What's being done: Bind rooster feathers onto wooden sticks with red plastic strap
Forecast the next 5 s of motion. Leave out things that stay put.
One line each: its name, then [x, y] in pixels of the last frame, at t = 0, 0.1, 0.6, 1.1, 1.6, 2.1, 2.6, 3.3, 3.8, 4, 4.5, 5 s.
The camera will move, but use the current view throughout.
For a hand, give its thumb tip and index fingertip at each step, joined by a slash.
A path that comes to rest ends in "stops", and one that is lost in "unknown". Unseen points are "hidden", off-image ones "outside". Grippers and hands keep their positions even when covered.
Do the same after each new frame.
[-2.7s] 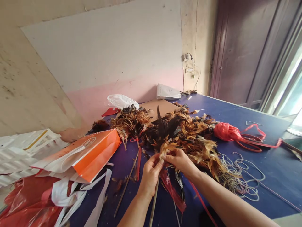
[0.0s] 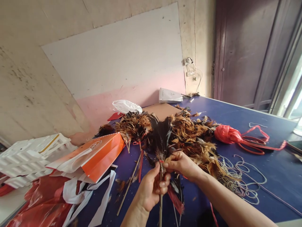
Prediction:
wooden stick with bound feathers: [161, 159] [161, 159] [159, 155] [161, 153] [164, 150] [161, 151] [154, 150] [158, 151] [158, 155] stops
red plastic strap: [212, 212] [212, 212] hidden hidden hidden hidden [191, 178] [190, 181] [190, 200] [189, 199] [190, 199] [186, 193]
brown feather tuft: hidden hidden hidden hidden hidden hidden hidden [180, 150] [164, 147] [164, 147] stops
left hand: [161, 164]/[167, 170] [162, 165]/[168, 172] [161, 159]/[164, 165] [162, 158]/[165, 164] [166, 157]/[167, 156] [160, 155]/[163, 158] [154, 155]/[155, 156] [158, 156]/[160, 157] [161, 157]/[162, 161] [161, 157]/[163, 161] [162, 158]/[163, 161] [160, 157]/[161, 160]
right hand: [164, 164]/[167, 170] [164, 164]/[167, 172] [163, 161]/[163, 168] [163, 158]/[160, 161] [165, 154]/[164, 160] [165, 155]/[169, 166] [187, 155]/[187, 156] [180, 140]/[181, 143] [167, 159]/[159, 157] [167, 159]/[159, 157] [166, 160]/[159, 159] [164, 154]/[164, 156]

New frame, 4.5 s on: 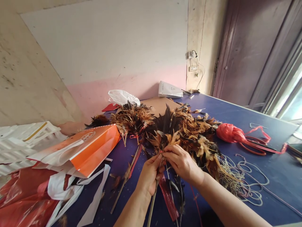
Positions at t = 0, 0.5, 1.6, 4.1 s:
wooden stick with bound feathers: [161, 151] [160, 151] [160, 151] [150, 158]
red plastic strap: [195, 201] [190, 194] hidden [190, 202]
right hand: [168, 157]/[160, 156] [167, 150]/[166, 152] [163, 154]/[166, 163] unknown

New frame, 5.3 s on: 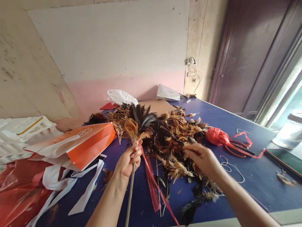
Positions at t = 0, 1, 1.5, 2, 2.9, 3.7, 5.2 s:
wooden stick with bound feathers: [136, 142] [137, 146] [139, 147] [142, 149] [142, 151] [141, 151] [144, 150]
red plastic strap: [158, 188] [152, 186] [151, 186] [154, 183] [154, 183] [153, 183] [157, 181]
golden brown feather tuft: hidden [201, 164] [201, 163] [182, 155] [147, 140] stops
left hand: [137, 146]/[140, 142] [139, 150]/[141, 146] [140, 151]/[140, 148] [143, 150]/[145, 148] [145, 150]/[147, 154] [142, 149]/[143, 155] [146, 149]/[148, 155]
right hand: [187, 151]/[183, 151] [207, 149]/[202, 148] [206, 156]/[201, 157] unknown

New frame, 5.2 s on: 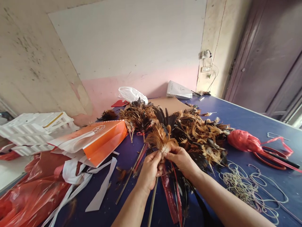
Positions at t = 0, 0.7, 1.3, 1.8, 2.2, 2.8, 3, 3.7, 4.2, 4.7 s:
wooden stick with bound feathers: [160, 152] [163, 151] [179, 182] [183, 201] [121, 164] [156, 154] [157, 154] [150, 141] [143, 144] [146, 145]
red plastic strap: [177, 189] [193, 204] [207, 205] [206, 199] [218, 135] [202, 208] [207, 223] [209, 196] [192, 186] [192, 189]
left hand: [163, 151]/[164, 157] [164, 153]/[165, 160] [172, 191]/[178, 179] [165, 209]/[178, 194] [118, 178]/[117, 180] [161, 159]/[160, 162] [162, 158]/[160, 162] [151, 146]/[152, 144] [143, 149]/[141, 150] [146, 151]/[145, 149]
right hand: [164, 152]/[165, 155] [164, 162]/[167, 171] [175, 159]/[176, 165] [174, 171]/[178, 168] [183, 174]/[182, 178] outside outside [233, 170]/[231, 174] [181, 156]/[180, 148] [191, 159]/[190, 160]

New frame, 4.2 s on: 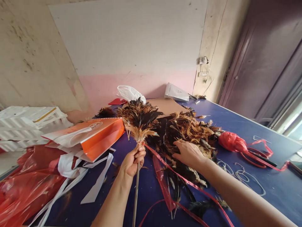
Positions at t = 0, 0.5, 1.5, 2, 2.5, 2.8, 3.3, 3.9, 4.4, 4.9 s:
dark feather tuft: hidden hidden hidden hidden hidden hidden [210, 148] [190, 118] hidden hidden
left hand: [140, 146]/[138, 146] [143, 147]/[142, 145] [143, 147]/[141, 147] [139, 147]/[137, 148] [142, 147]/[141, 147] [143, 147]/[141, 147] [144, 147]/[144, 146] [144, 147]/[143, 146] [140, 147]/[139, 146] [141, 146]/[141, 145]
right hand: [176, 153]/[175, 146] [185, 156]/[184, 157] [177, 148]/[178, 151] [169, 123]/[171, 121] [216, 145]/[215, 145] [206, 143]/[207, 144] [218, 146]/[218, 149] [197, 127]/[198, 130] [182, 127]/[181, 125] [208, 136]/[207, 134]

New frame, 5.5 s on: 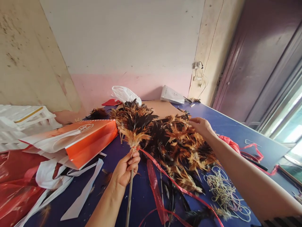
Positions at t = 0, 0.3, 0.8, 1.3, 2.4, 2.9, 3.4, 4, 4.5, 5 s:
wooden stick with bound feathers: [134, 147] [134, 147] [137, 148] [138, 151] [141, 151] [140, 146] [141, 148] stops
red plastic strap: [179, 189] [179, 188] [176, 187] [164, 186] [170, 174] [174, 174] [171, 180] [164, 184] [163, 191] [167, 184]
brown feather tuft with pale base: hidden [179, 136] [181, 123] [146, 139] [151, 142] [155, 141] [149, 139] [149, 138] [148, 140] [148, 140]
left hand: [133, 152]/[133, 151] [134, 151]/[137, 149] [136, 152]/[139, 150] [139, 151]/[141, 153] [142, 151]/[142, 155] [142, 152]/[141, 155] [142, 151]/[142, 155] [144, 152]/[142, 156] [142, 151]/[143, 155] [144, 151]/[146, 158]
right hand: [189, 122]/[189, 122] [184, 141]/[185, 141] [183, 123]/[185, 129] [148, 146]/[147, 147] [151, 148]/[155, 151] [156, 146]/[158, 149] [151, 144]/[150, 146] [148, 146]/[148, 148] [147, 148]/[146, 150] [147, 151]/[147, 160]

